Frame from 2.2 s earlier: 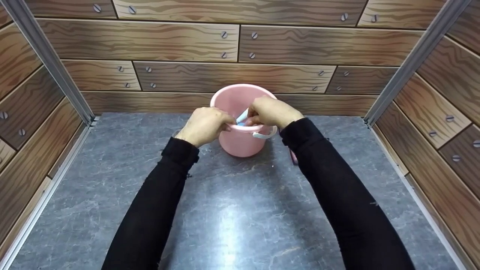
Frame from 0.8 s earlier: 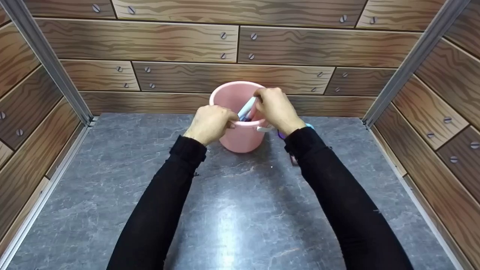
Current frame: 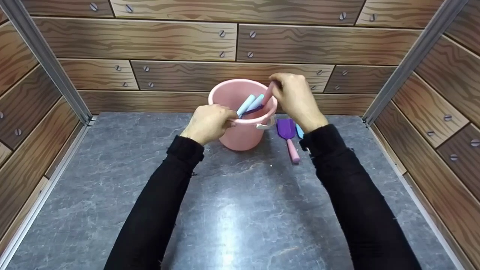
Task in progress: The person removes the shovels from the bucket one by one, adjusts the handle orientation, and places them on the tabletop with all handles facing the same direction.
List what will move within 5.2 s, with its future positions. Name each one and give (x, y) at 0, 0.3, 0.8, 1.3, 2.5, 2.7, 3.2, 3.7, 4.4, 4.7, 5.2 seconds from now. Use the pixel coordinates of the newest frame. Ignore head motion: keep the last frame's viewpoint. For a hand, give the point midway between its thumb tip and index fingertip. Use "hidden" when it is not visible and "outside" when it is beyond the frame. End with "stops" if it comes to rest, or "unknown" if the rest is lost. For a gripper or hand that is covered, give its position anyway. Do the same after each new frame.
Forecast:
purple shovel with pink handle: (263, 102) (267, 102) (275, 95) (283, 82) (316, 100) (322, 104) (332, 113) (337, 121) (339, 129) stops
right hand: (278, 88) (284, 85) (293, 81) (307, 75) (339, 96) (345, 100) (352, 109) (358, 116) (360, 123) (358, 125) (356, 136)

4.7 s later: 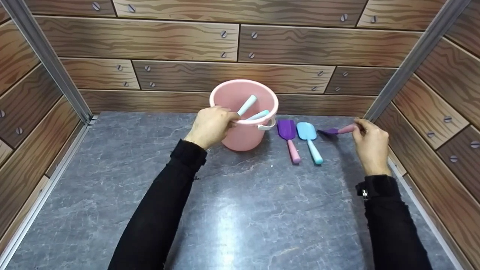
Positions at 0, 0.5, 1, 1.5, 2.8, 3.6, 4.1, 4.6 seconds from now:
purple shovel with pink handle: (338, 131) (338, 133) (334, 136) (332, 140) (329, 141) (327, 135) stops
right hand: (359, 126) (357, 137) (349, 147) (344, 154) (337, 151) (314, 122) (296, 105) (275, 100)

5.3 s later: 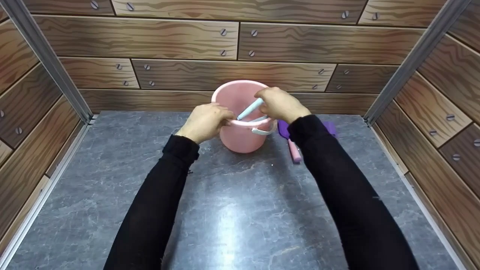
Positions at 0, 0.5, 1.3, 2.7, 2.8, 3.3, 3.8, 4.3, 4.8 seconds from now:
light blue toy trowel: (249, 110) (247, 112) (248, 118) (247, 100) (247, 99) (251, 92) (254, 90) (258, 90) (259, 92)
left hand: (239, 128) (238, 128) (238, 129) (244, 127) (245, 127) (246, 126) (248, 126) (249, 122) (249, 109)
right hand: (265, 108) (267, 115) (264, 120) (259, 99) (260, 98) (265, 90) (269, 88) (272, 89) (271, 92)

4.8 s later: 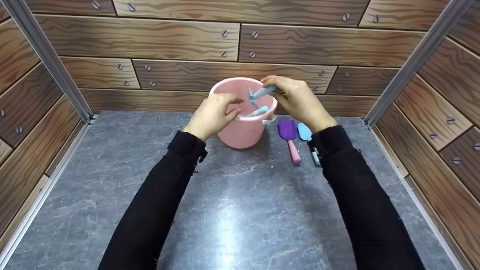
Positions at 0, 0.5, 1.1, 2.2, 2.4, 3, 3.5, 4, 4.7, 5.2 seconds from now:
light blue toy trowel: (259, 94) (256, 95) (253, 96) (228, 87) (218, 85) (207, 92) (207, 102) (210, 115) (214, 128) (216, 132)
left hand: (249, 111) (257, 103) (257, 103) (229, 91) (221, 90) (205, 97) (202, 107) (204, 121) (212, 136) (212, 139)
right hand: (271, 94) (268, 101) (261, 102) (294, 92) (303, 97) (312, 113) (313, 123) (304, 133) (278, 153) (272, 130)

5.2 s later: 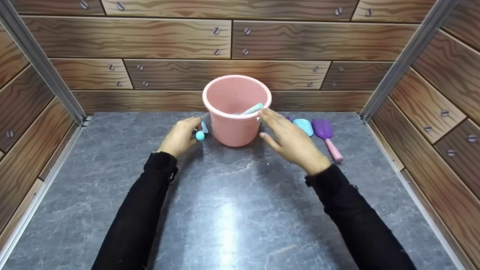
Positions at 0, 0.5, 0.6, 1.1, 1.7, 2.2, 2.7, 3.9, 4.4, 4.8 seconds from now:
light blue toy trowel: (201, 131) (199, 133) (198, 133) (196, 134) (195, 135) (194, 142) stops
left hand: (207, 138) (207, 141) (207, 142) (206, 146) (207, 148) (205, 136) (205, 111) (245, 114) (250, 119) (251, 124)
right hand: (266, 127) (262, 120) (261, 120) (260, 120) (260, 120) (260, 120) (260, 120) (266, 116) (266, 119) (266, 123)

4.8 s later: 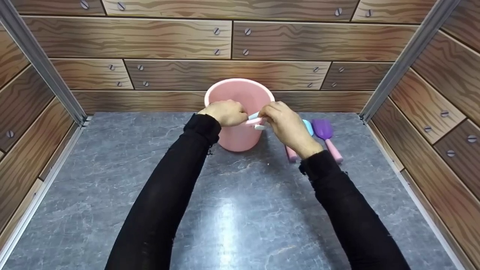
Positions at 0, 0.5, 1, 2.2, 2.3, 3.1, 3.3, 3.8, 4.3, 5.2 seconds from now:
small light blue shovel: hidden hidden hidden (233, 108) (233, 108) (230, 110) (230, 110) (230, 101) (228, 93) (204, 82)
left hand: (251, 124) (253, 129) (252, 125) (241, 115) (241, 115) (239, 109) (239, 107) (237, 98) (235, 92) (207, 89)

